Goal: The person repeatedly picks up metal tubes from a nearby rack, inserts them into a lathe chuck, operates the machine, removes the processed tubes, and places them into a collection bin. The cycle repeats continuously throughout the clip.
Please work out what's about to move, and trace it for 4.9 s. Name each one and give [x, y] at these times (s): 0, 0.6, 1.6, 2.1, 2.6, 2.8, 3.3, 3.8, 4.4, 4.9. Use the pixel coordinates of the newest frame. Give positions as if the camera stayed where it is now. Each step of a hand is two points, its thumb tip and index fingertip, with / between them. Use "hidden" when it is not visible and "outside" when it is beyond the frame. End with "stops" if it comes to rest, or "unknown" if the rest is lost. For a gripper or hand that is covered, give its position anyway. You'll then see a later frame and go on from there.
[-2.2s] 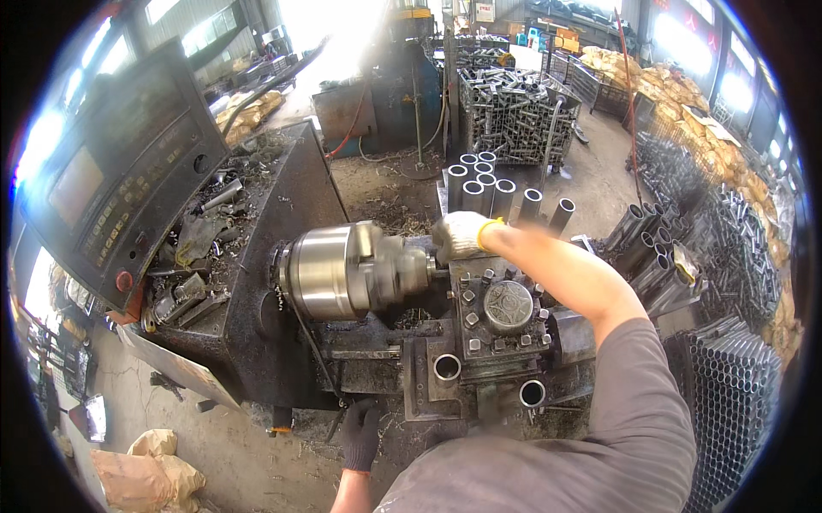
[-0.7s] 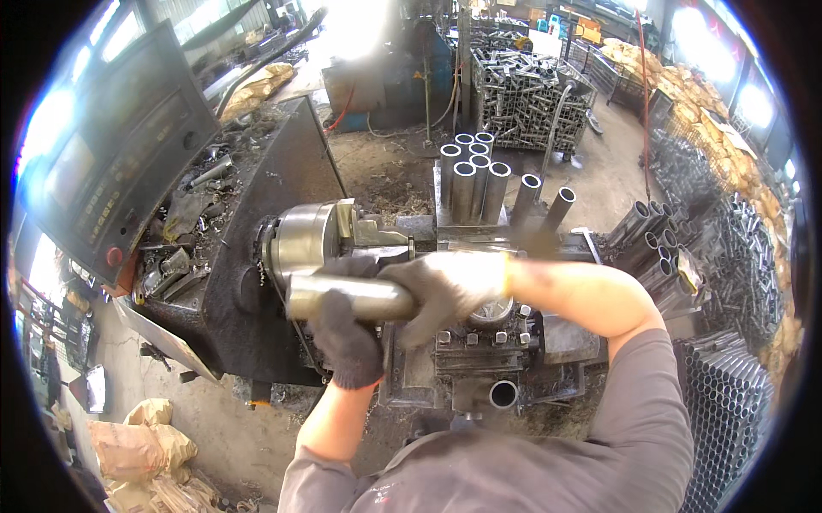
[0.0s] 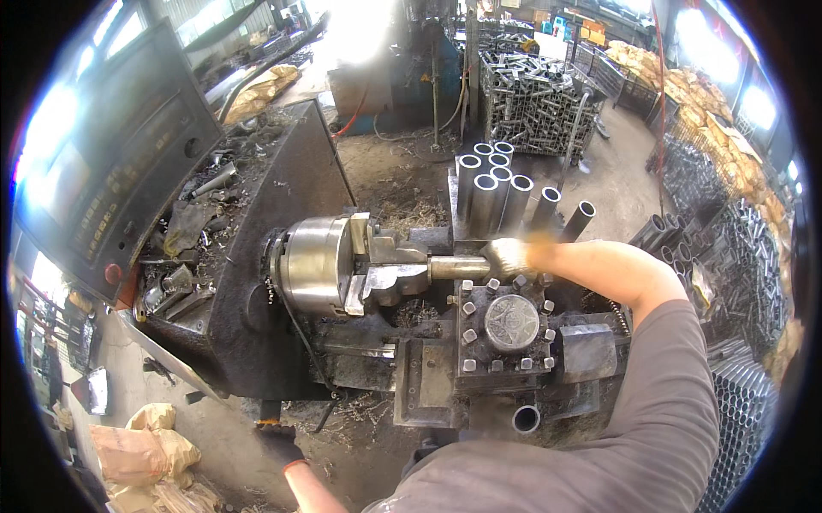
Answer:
steel tube: [462, 268] [455, 264] [440, 261] hidden hidden hidden hidden hidden hidden hidden
steel tube: hidden hidden [498, 249] [609, 263] [466, 495] [449, 484] outside outside hidden hidden
left hand: [251, 428]/[266, 426] [246, 423]/[261, 431] [252, 425]/[255, 424] [156, 241]/[135, 228] [451, 495]/[453, 453] [403, 489]/[394, 482] outside outside outside outside
right hand: [488, 277]/[492, 268] [482, 279]/[490, 267] [517, 260]/[518, 248] [609, 282]/[608, 257] outside/[441, 504] [444, 503]/[429, 493] outside outside unknown

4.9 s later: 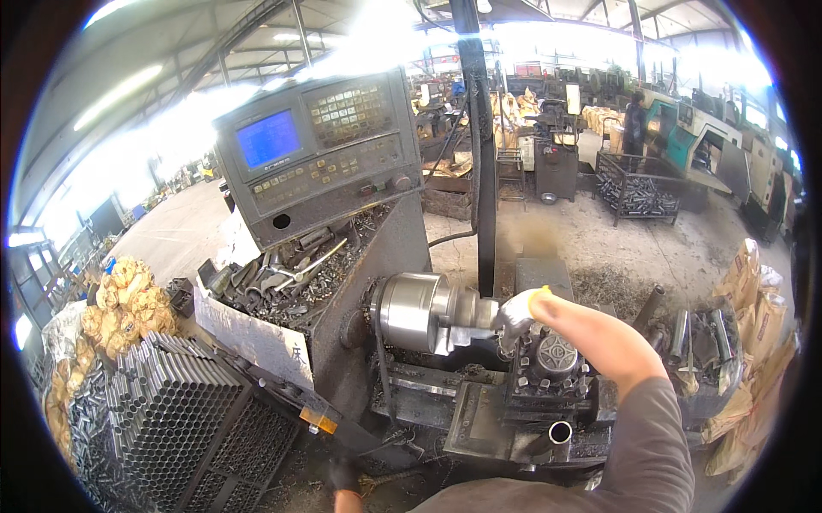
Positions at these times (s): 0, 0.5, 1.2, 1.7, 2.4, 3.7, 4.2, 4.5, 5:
steel tube: [550, 439] [550, 439] [550, 439] [550, 439] [550, 439] [516, 327] [499, 316] [499, 316] hidden
steel tube: hidden hidden [493, 313] [506, 326] [661, 387] hidden hidden hidden hidden
left hand: [348, 450]/[351, 450] [385, 477]/[382, 479] [424, 456]/[422, 445] [499, 333]/[501, 310] [477, 308]/[467, 283] [307, 432]/[313, 427] [306, 431]/[304, 434] [365, 291]/[347, 267] [426, 310]/[412, 288]
right hand: [509, 349]/[490, 329] [569, 280]/[572, 279] [503, 334]/[507, 327] [519, 330]/[520, 327] [645, 408]/[656, 395] [536, 336]/[533, 328] [536, 326]/[528, 296] [577, 398]/[565, 387] [538, 447]/[532, 436]

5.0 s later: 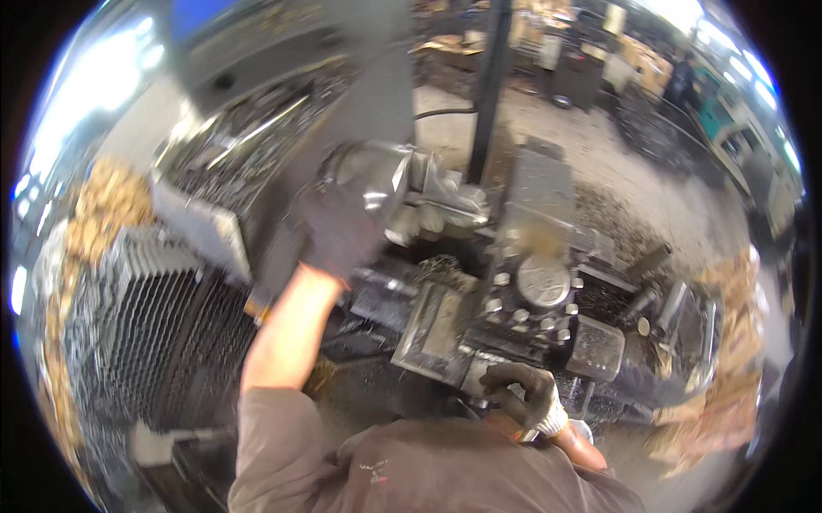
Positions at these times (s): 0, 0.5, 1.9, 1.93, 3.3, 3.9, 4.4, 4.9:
left hand: [389, 191]/[373, 162] outside outside outside outside outside outside outside
right hand: [494, 392]/[490, 377] [371, 396]/[365, 392] [286, 445]/[288, 443] [285, 448]/[288, 447] unknown

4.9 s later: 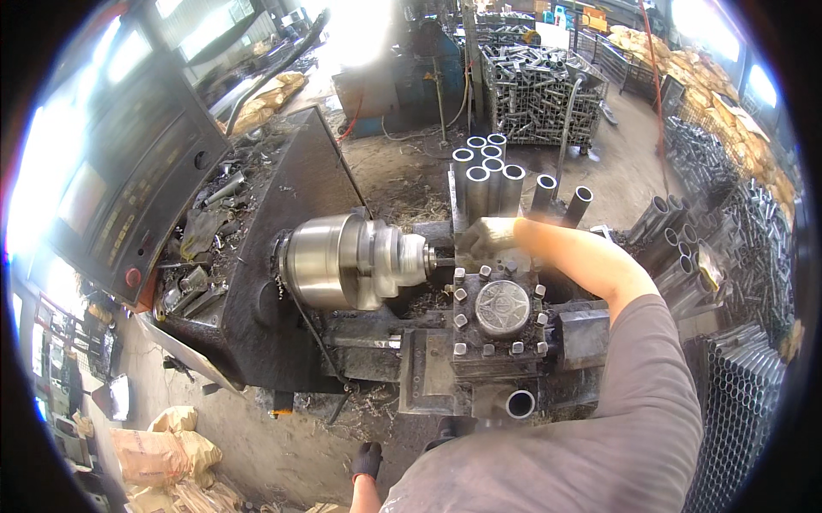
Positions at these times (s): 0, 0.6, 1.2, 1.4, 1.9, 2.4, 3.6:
steel tube: [514, 405] [514, 405] [514, 405] [514, 405] [502, 396] [411, 227] [438, 259]
left hand: [375, 441]/[375, 441] [438, 277]/[438, 239] [444, 289]/[448, 271] [437, 295]/[441, 277] [441, 391]/[426, 360] [426, 269]/[427, 246] [261, 419]/[276, 428]
right hand: [471, 254]/[462, 250] [453, 266]/[455, 261] [531, 253]/[531, 231] [572, 288]/[565, 271] [490, 399]/[492, 378] [453, 289]/[452, 266] [421, 256]/[412, 228]

